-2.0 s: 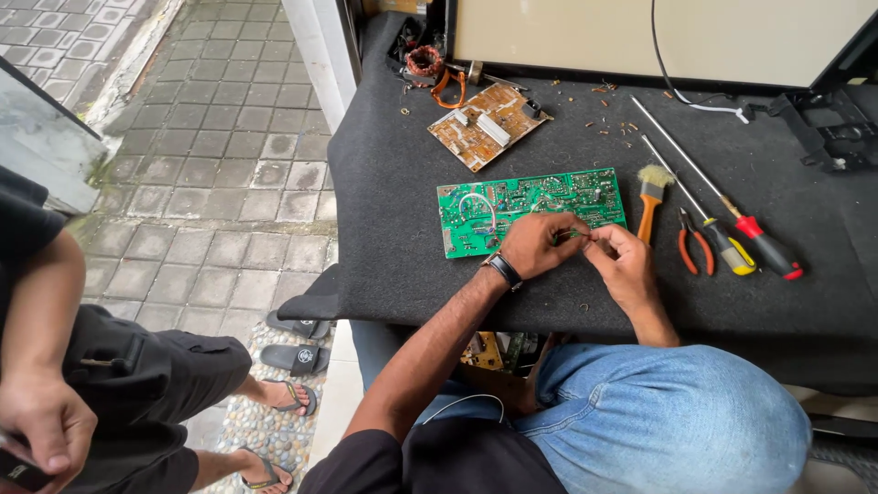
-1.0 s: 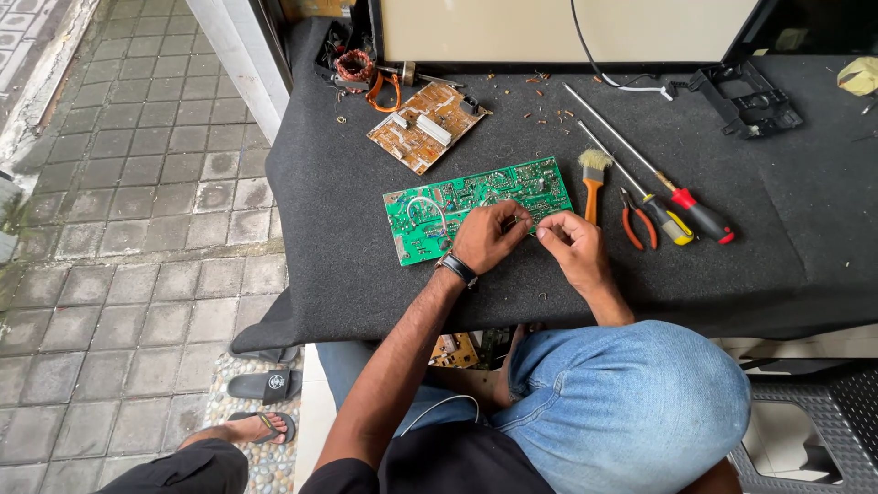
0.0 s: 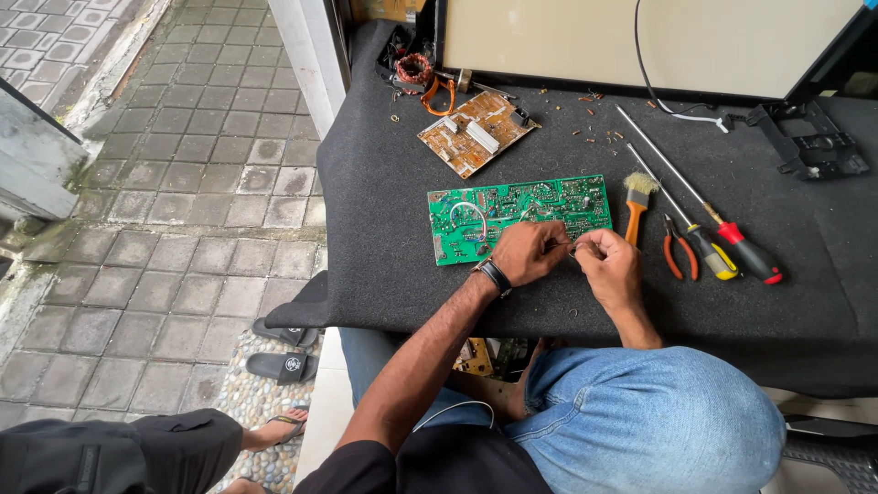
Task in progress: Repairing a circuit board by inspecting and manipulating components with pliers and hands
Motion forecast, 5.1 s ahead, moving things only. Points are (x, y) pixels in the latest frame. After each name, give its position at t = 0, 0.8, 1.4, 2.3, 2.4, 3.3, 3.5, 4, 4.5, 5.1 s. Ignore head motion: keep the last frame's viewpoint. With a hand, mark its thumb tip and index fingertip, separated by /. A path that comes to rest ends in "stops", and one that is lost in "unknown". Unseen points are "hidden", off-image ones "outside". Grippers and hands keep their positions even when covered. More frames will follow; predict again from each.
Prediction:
left hand: (570, 249)/(562, 246) (566, 246)/(562, 245) (564, 236)/(557, 239) (576, 245)/(562, 256) (575, 245)/(561, 255) (572, 232)/(550, 245) (572, 230)/(550, 245) (573, 245)/(548, 254) (571, 246)/(549, 253) (560, 221)/(549, 242)
right hand: (581, 249)/(576, 245) (590, 243)/(584, 237) (588, 242)/(584, 234) (585, 245)/(578, 241) (586, 244)/(579, 240) (581, 242)/(573, 237) (579, 243)/(572, 240) (585, 243)/(580, 240) (584, 239)/(579, 237) (590, 237)/(588, 229)

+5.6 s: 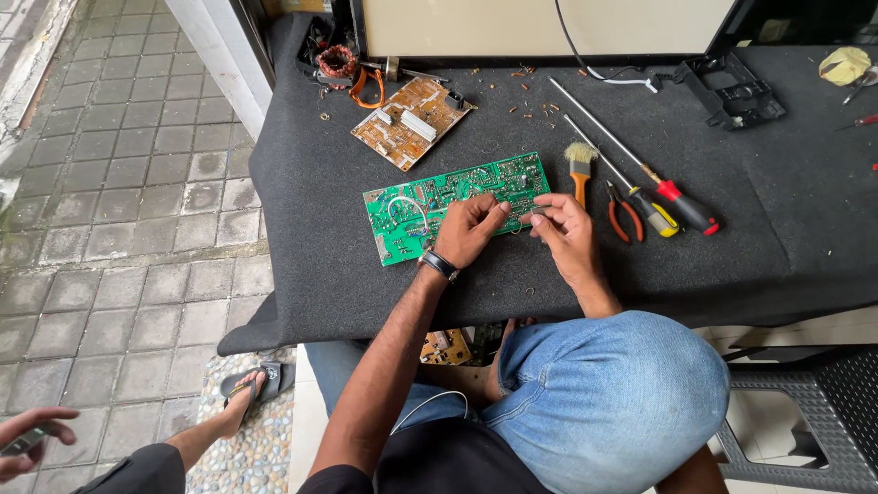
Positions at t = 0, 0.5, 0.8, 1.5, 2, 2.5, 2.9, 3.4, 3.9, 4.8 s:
left hand: (507, 205)/(497, 227) (522, 216)/(512, 218) (514, 214)/(510, 218) (512, 203)/(508, 215) (510, 199)/(507, 217) (511, 198)/(506, 217) (512, 201)/(506, 219) (512, 199)/(504, 219) (511, 193)/(505, 214) (518, 208)/(515, 220)
right hand: (533, 216)/(535, 199) (520, 225)/(524, 215) (531, 214)/(531, 208) (533, 214)/(532, 208) (526, 210)/(521, 207) (522, 214)/(514, 216) (520, 215)/(514, 219) (519, 217)/(513, 224) (530, 212)/(524, 216) (525, 222)/(520, 215)

